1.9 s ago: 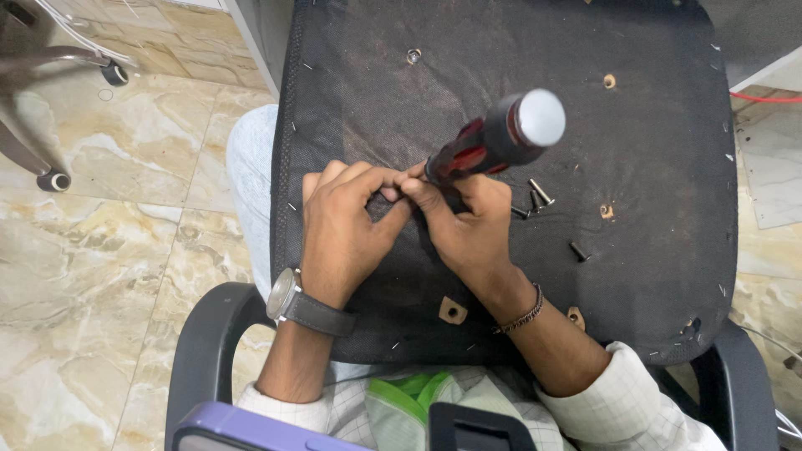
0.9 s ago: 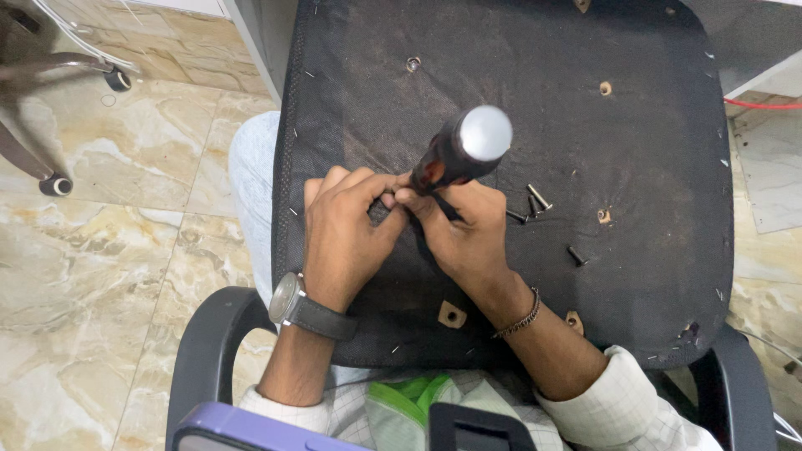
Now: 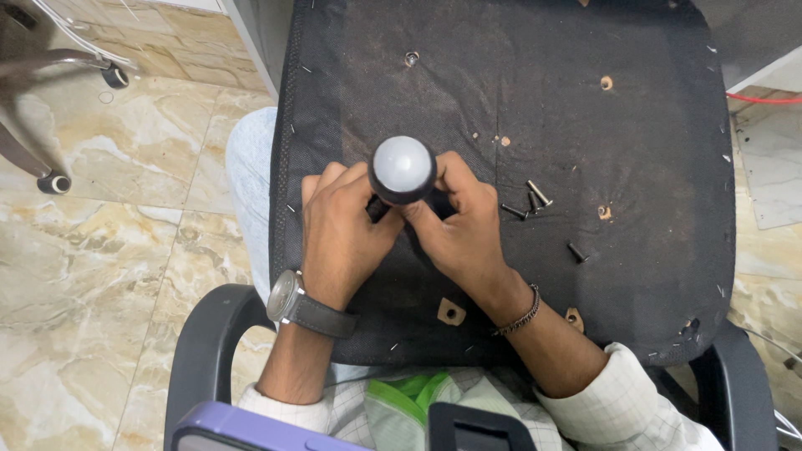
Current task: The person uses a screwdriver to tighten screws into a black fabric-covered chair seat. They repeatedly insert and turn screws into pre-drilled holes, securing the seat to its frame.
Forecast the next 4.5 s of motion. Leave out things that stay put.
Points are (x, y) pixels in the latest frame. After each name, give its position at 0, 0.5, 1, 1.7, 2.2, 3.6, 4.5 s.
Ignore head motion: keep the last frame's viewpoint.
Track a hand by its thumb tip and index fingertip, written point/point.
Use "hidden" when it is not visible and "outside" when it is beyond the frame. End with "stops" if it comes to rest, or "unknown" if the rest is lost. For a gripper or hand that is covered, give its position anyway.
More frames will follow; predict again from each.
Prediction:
red and black screwdriver: (401, 178) (422, 138) (414, 133) (415, 121) (456, 124) (334, 161) (424, 113)
left hand: (403, 201)/(392, 195) (406, 199)/(398, 187) (402, 200)/(394, 188) (405, 200)/(400, 180) stops
right hand: (393, 190)/(408, 183) (392, 187)/(400, 175) (401, 181)/(401, 182) (404, 178)/(401, 179) (407, 186)/(403, 173) (389, 192)/(393, 181) (395, 187)/(403, 165)

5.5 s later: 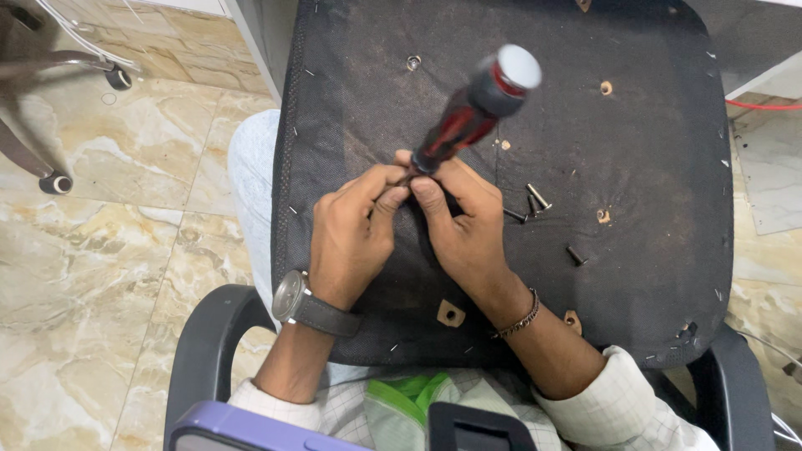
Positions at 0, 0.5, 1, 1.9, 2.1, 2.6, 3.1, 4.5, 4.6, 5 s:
red and black screwdriver: (459, 128) (258, 149) (317, 124) (326, 128) (311, 120) (338, 135) (358, 121) (359, 138) (358, 142) (372, 148)
left hand: (405, 185)/(404, 172) (388, 171)/(386, 171) (406, 181)/(385, 178) (410, 183)/(398, 176) (393, 169)/(392, 159) (398, 178)/(394, 165) stops
right hand: (415, 179)/(408, 159) (405, 190)/(399, 166) (397, 212)/(390, 175) (393, 199)/(402, 172) (392, 200)/(404, 187) (396, 193)/(401, 183) (388, 203)/(396, 188) (392, 196)/(397, 185) stops

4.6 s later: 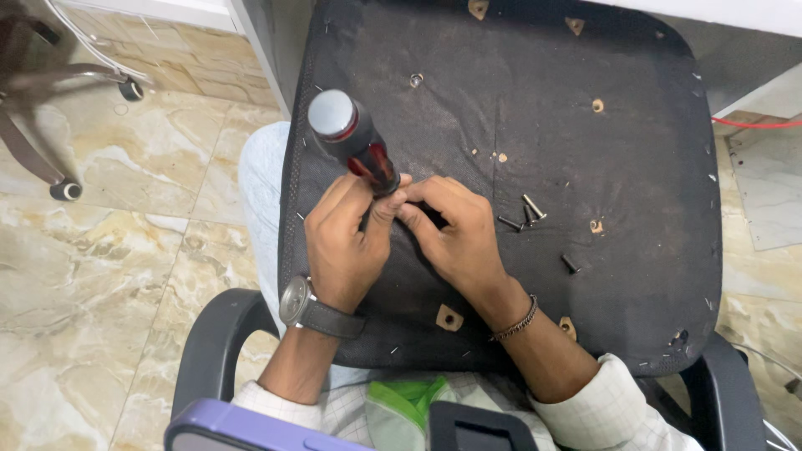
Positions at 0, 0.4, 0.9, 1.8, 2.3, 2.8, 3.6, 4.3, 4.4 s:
red and black screwdriver: (365, 155) (378, 161) (384, 136) (390, 156) (504, 139) (471, 164) (458, 158) (475, 164) (459, 171)
left hand: (404, 189)/(400, 178) (405, 193)/(398, 182) (410, 190)/(400, 180) (414, 191)/(396, 193) (425, 197)/(425, 186) (416, 214)/(413, 195) (416, 208)/(414, 182) (415, 207)/(405, 196) (412, 210)/(403, 200)
right hand: (394, 207)/(399, 196) (395, 208)/(401, 195) (397, 204)/(404, 189) (399, 200)/(412, 191) (433, 179)/(431, 170) (434, 184)/(428, 183) (418, 189)/(414, 189) (418, 189)/(410, 194) (408, 200)/(407, 195)

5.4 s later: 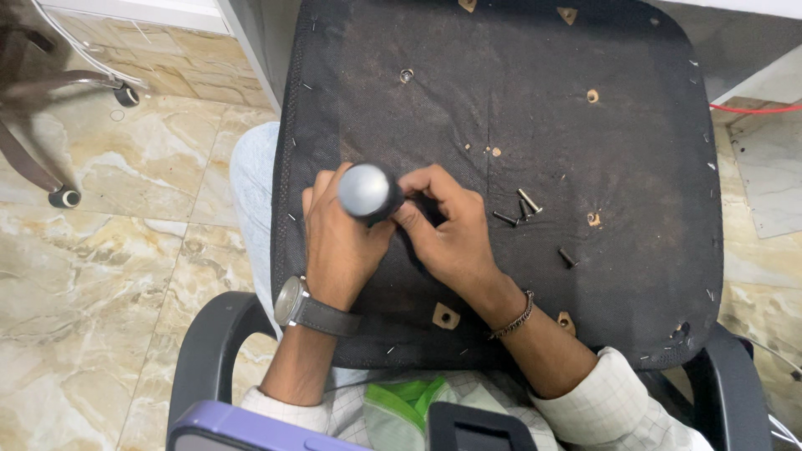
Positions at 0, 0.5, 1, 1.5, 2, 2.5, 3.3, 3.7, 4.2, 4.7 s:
red and black screwdriver: (375, 200) (388, 149) (324, 160) (303, 106) (286, 131) (354, 175) (320, 143) (351, 174) (413, 136) (428, 110)
left hand: (393, 211)/(381, 191) (400, 209)/(385, 200) (403, 199)/(400, 185) (381, 181)/(378, 172) (364, 173)/(369, 167) (393, 190)/(380, 183) (387, 183)/(383, 174) (399, 195)/(390, 184) (424, 182)/(392, 181) (410, 166)/(400, 152)
right hand: (389, 203)/(398, 193) (396, 195)/(391, 190) (407, 176)/(406, 173) (389, 201)/(390, 187) (379, 211)/(385, 193) (388, 205)/(392, 188) (388, 206)/(400, 198) (393, 199)/(406, 195) (404, 195)/(419, 193) (393, 199)/(397, 179)

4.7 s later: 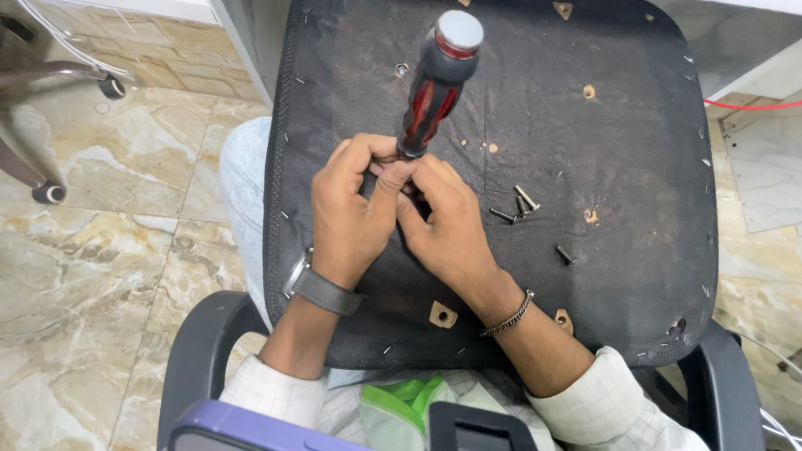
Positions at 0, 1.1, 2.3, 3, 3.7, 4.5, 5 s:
red and black screwdriver: (430, 103) (341, 90) (379, 106) (388, 84) (384, 100) (389, 99) (389, 108)
left hand: (411, 160)/(400, 146) (387, 148)/(385, 123) (407, 161)/(395, 153) (402, 156)/(401, 137) (409, 162)/(400, 152) (402, 160)/(386, 161) (408, 165)/(387, 167)
right hand: (392, 193)/(397, 174) (386, 191)/(381, 171) (391, 189)/(398, 176) (391, 186)/(397, 174) (390, 189)/(399, 176) (396, 182)/(392, 173) (392, 190)/(399, 179)

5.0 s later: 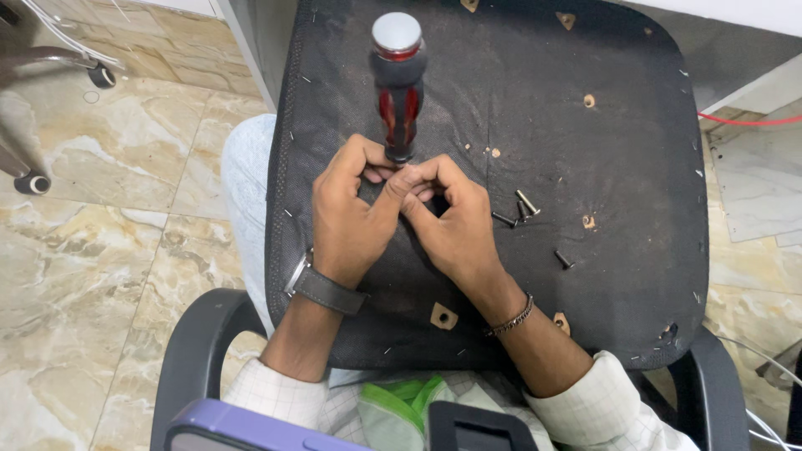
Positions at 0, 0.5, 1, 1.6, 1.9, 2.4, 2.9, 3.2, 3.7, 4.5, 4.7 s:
red and black screwdriver: (399, 108) (379, 88) (406, 102) (417, 116) (418, 118) (415, 109) (411, 135) (418, 147) (483, 122) (497, 112) (497, 115)
left hand: (416, 165)/(394, 167) (405, 157)/(404, 144) (416, 168)/(412, 155) (416, 168)/(393, 172) (415, 168)/(396, 170) (415, 166)/(405, 159) (429, 175)/(398, 177) (433, 183)/(400, 180) (415, 169)/(406, 170) (410, 197)/(416, 170) (416, 198)/(419, 172)
right hand: (398, 190)/(405, 180) (391, 192)/(401, 178) (394, 188)/(399, 184) (393, 193)/(411, 181) (391, 194)/(407, 185) (394, 191)/(400, 177) (395, 191)/(410, 190) (395, 196)/(398, 176) (405, 188)/(413, 182) (413, 182)/(427, 181) (418, 181)/(423, 178)

